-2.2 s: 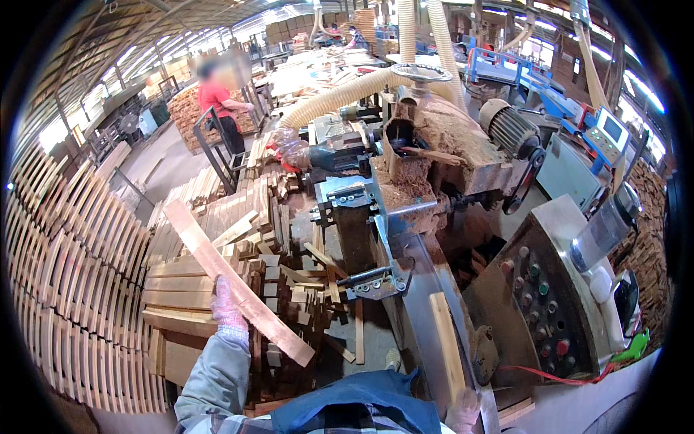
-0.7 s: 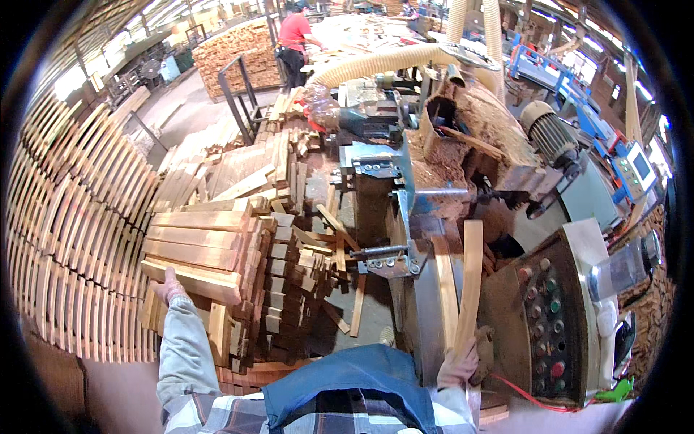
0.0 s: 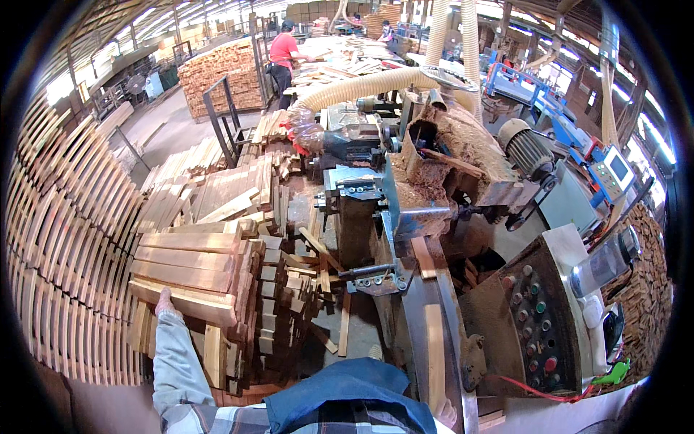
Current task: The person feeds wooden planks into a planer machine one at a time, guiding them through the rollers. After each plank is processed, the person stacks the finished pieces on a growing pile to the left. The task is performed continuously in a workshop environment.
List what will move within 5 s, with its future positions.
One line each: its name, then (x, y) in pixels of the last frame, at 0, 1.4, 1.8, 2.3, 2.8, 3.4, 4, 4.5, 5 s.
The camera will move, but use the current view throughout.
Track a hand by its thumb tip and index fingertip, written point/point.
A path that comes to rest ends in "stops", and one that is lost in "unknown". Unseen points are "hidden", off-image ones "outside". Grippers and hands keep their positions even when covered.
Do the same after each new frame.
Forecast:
curved wooden plank: (182, 301) (261, 246) (390, 283) (456, 350) (427, 269) (433, 329) (432, 272) hidden hidden
curved wooden plank: hidden hidden hidden (437, 345) (431, 307) (422, 263) hidden hidden hidden
curved wooden plank: (180, 277) (180, 277) (180, 277) (180, 277) (178, 274) (177, 276) (239, 235) (423, 332) (452, 285)
left hand: (166, 285)/(169, 288) (293, 271)/(273, 255) (388, 318)/(373, 288) (181, 264)/(166, 263) (174, 267)/(176, 273) (170, 269)/(175, 270) (261, 263)/(251, 253) (334, 289)/(326, 268) (173, 266)/(169, 267)
right hand: (426, 409)/(443, 396) (314, 338)/(332, 293) (388, 369)/(417, 344) (438, 407)/(463, 393) (426, 331)/(447, 315) (432, 387)/(442, 378) (359, 305)/(368, 279) (422, 390)/(437, 377) (440, 352)/(461, 339)

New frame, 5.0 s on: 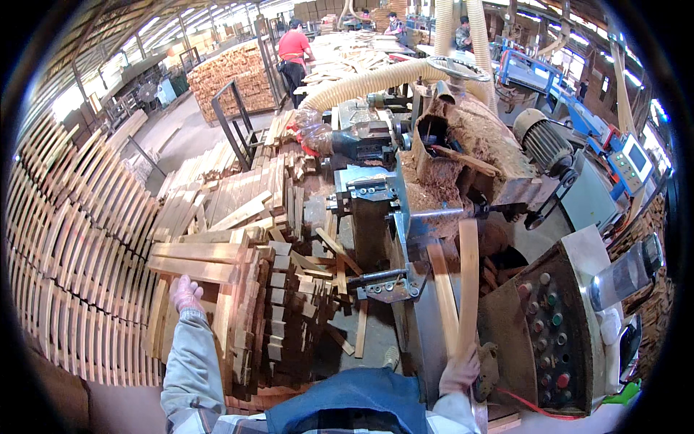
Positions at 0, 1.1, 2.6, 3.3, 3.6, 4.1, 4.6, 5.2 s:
curved wooden plank: (468, 289) (443, 293) hidden hidden hidden hidden hidden hidden
curved wooden plank: (192, 269) (182, 272) (470, 298) (448, 361) (445, 304) (415, 284) hidden hidden
curved wooden plank: hidden hidden (447, 302) (440, 257) hidden hidden hidden hidden
curved wooden plank: (196, 252) (196, 252) (196, 252) (201, 252) (195, 255) (281, 224) (441, 353) (465, 262)
curved wooden plank: (157, 316) (157, 316) (157, 316) (157, 316) (157, 316) (157, 316) (157, 316) (168, 286)
left hand: (185, 274)/(182, 274) (178, 266)/(181, 266) (189, 266)/(190, 269) (192, 248)/(198, 248) (190, 255)/(195, 251) (312, 267)/(305, 255) (167, 296)/(150, 285) (178, 330)/(166, 321)
right hand: (454, 357)/(476, 345) (449, 346)/(459, 334) (456, 366)/(478, 355) (443, 410)/(458, 400) (456, 362)/(461, 351) (346, 316)/(361, 274) (437, 410)/(459, 393) (453, 329)/(478, 316)

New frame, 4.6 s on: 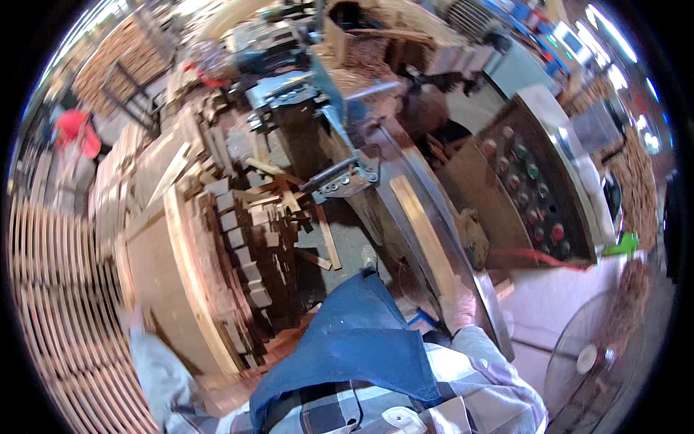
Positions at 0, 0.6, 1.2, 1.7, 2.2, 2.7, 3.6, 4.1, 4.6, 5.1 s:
curved wooden plank: (425, 237) (420, 139) (435, 250) (402, 169) (397, 144) hidden hidden hidden hidden hidden
curved wooden plank: hidden (400, 166) (389, 139) hidden hidden hidden hidden hidden hidden hidden
curved wooden plank: (126, 273) (134, 288) (134, 275) (157, 207) (296, 194) (441, 255) (405, 160) (433, 232) (400, 159) (395, 138)
curved wooden plank: (193, 282) (193, 282) (193, 282) (193, 282) (193, 282) (193, 282) (185, 242) (185, 238) (183, 209) (253, 219)
left hand: (138, 299)/(119, 298) (163, 327)/(149, 326) (160, 308)/(147, 308) (147, 278)/(125, 251) (290, 211)/(304, 186) (274, 206)/(263, 162) (209, 268)/(180, 256) (208, 268)/(178, 253) (196, 268)/(171, 241) (282, 230)/(309, 211)
right hand: (442, 296)/(457, 273) (427, 209)/(449, 191) (446, 298)/(456, 282) (413, 208)/(419, 193) (373, 244)/(376, 205) (452, 312)/(472, 292) (421, 229)/(440, 207) (446, 291)/(456, 277) (402, 200)/(412, 183) (357, 250)/(351, 208)

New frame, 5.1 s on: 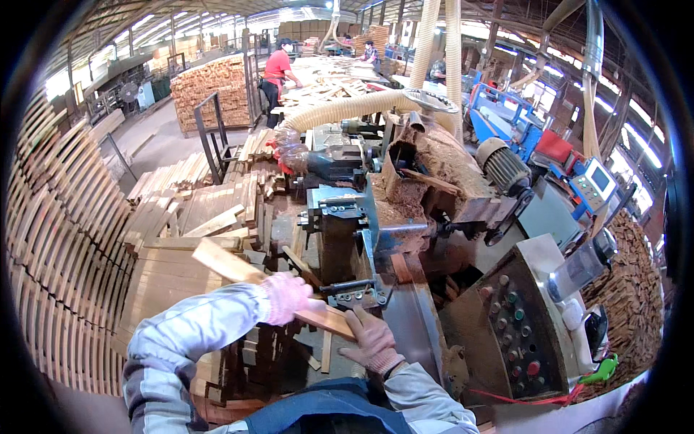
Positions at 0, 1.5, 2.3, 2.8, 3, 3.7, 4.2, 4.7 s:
curved wooden plank: (276, 289) (408, 301) (404, 296) (360, 293) (360, 293) hidden hidden hidden
curved wooden plank: hidden hidden (160, 381) (220, 292) (320, 281) (435, 319) (406, 292) (414, 353)
curved wooden plank: hidden hidden hidden hidden hidden (412, 324) (403, 292) (394, 263)
left hand: (291, 310)/(316, 305) (148, 348)/(132, 354) (142, 358)/(146, 355) (243, 306)/(239, 303) (310, 312)/(301, 299) (208, 244)/(210, 237) (207, 256)/(214, 246) (209, 254)/(216, 245)
right hand: (344, 349)/(350, 314) (407, 366)/(432, 353) (421, 339)/(427, 331) (304, 357)/(305, 318) (339, 365)/(357, 332) (420, 384)/(444, 368) (403, 358)/(426, 343) (411, 404)/(429, 390)

